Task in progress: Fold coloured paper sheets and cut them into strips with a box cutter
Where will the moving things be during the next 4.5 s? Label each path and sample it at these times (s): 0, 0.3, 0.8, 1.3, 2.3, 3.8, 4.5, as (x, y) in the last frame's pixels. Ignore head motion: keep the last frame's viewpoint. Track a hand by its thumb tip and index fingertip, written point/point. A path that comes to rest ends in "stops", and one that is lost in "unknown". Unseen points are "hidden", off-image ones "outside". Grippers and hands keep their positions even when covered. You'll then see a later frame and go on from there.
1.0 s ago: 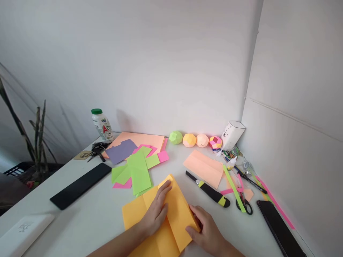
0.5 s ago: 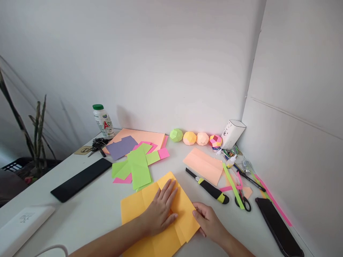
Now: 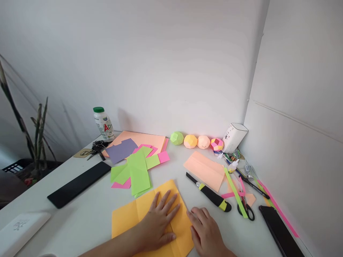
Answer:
large yellow paper sheet: (150, 225) (149, 234) stops
black and green box cutter: (211, 195) (211, 195) (211, 195) (211, 195) outside outside outside
left hand: (176, 239)/(182, 205) (176, 234)/(180, 205) (183, 214)/(177, 198) (183, 214)/(178, 196) (180, 208)/(181, 207) (190, 236)/(189, 202) (190, 236)/(189, 202)
right hand: (195, 227)/(185, 213) (196, 229)/(181, 214) (194, 231)/(183, 220) (210, 231)/(204, 230) outside outside outside

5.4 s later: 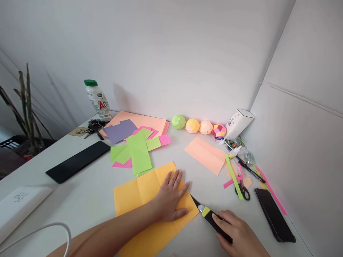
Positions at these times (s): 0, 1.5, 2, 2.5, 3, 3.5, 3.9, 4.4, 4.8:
black and green box cutter: (213, 220) (203, 198) (203, 196) (201, 194) (199, 192) (194, 184) (189, 174) (199, 183) (197, 184)
right hand: (223, 229)/(209, 217) (210, 202)/(199, 194) (210, 200)/(201, 193) (209, 199)/(200, 192) (207, 198)/(198, 189) (201, 190)/(192, 182) (195, 181)/(188, 173) (205, 188)/(197, 181) (202, 188)/(194, 181)

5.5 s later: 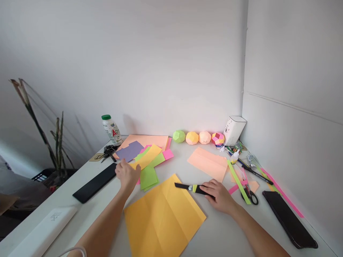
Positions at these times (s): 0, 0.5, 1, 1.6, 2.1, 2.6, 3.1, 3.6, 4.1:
black and green box cutter: (199, 189) (207, 184) (205, 187) (204, 188) (202, 192) (203, 194) (217, 206) (226, 201) (230, 202)
wide yellow paper strip: (145, 158) (140, 162) stops
left hand: (138, 163)/(128, 158) (185, 216)/(180, 188) (185, 207)/(179, 177) (186, 208)/(179, 177) (186, 208)/(181, 181) (182, 197)/(180, 182) (182, 197)/(182, 183) (185, 199)/(183, 183) (182, 198)/(180, 182)
right hand: (206, 193)/(198, 187) (213, 190)/(205, 183) (211, 192)/(203, 185) (210, 194)/(203, 187) (209, 197)/(201, 191) (210, 201)/(202, 196) (229, 215)/(216, 208) (235, 211)/(227, 202) (184, 190)/(181, 188)

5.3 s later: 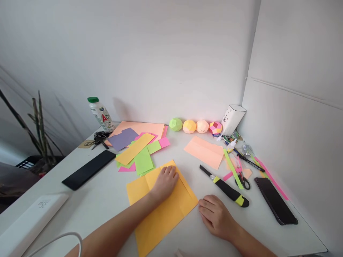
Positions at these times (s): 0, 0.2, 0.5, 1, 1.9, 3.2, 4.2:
black and green box cutter: (226, 188) (226, 188) (221, 186) (224, 223) (224, 222) (217, 215) (209, 201)
left hand: (177, 179)/(176, 176) (186, 190)/(182, 173) (186, 190)/(185, 176) (186, 189)/(189, 182) (190, 190)/(187, 187) (193, 192)/(189, 174) (194, 193)/(187, 173)
right hand: (204, 211)/(199, 217) (206, 204)/(201, 206) (223, 189)/(220, 180) (233, 235)/(222, 222) (232, 236)/(223, 220) (226, 225)/(216, 217) (216, 208)/(207, 201)

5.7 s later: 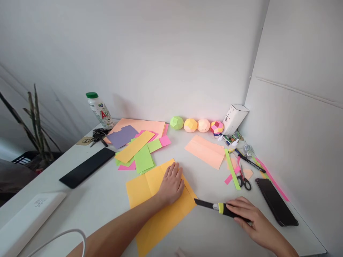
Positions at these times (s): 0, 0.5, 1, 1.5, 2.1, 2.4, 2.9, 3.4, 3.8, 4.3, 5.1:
black and green box cutter: (227, 209) (226, 212) (209, 189) (201, 184) (201, 186) (201, 187) (200, 187) (202, 186) (199, 182) (196, 178) (190, 171)
left hand: (182, 180)/(182, 168) (181, 180)/(182, 170) (176, 171)/(179, 173) (183, 183)/(180, 170) stops
right hand: (234, 215)/(223, 206) (233, 220)/(223, 209) (214, 194)/(206, 188) (206, 190)/(198, 184) (207, 191)/(198, 186) (206, 193)/(198, 186) (206, 193)/(198, 187) (207, 191)/(199, 185) (204, 187)/(196, 182) (200, 183)/(193, 178) (192, 175)/(187, 169)

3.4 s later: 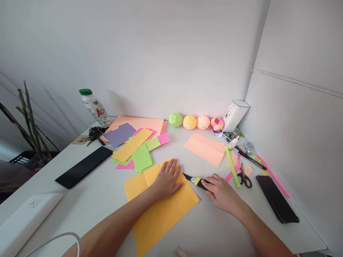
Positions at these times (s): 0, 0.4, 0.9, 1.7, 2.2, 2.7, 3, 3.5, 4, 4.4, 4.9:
black and green box cutter: (202, 183) (199, 180) (196, 176) (190, 169) (189, 166) (201, 166) stops
narrow yellow paper strip: hidden hidden hidden hidden hidden (186, 179) (185, 177) (184, 177) (225, 154) (223, 159) (228, 161)
right hand: (207, 189)/(199, 183) (204, 185)/(196, 179) (200, 181)/(193, 176) (192, 173)/(187, 167) (191, 171)/(187, 165) (189, 179)/(186, 172) (190, 178)/(185, 179) (190, 178)/(182, 177) (235, 160)/(229, 155) (224, 161)/(218, 159) (189, 191)/(189, 181)

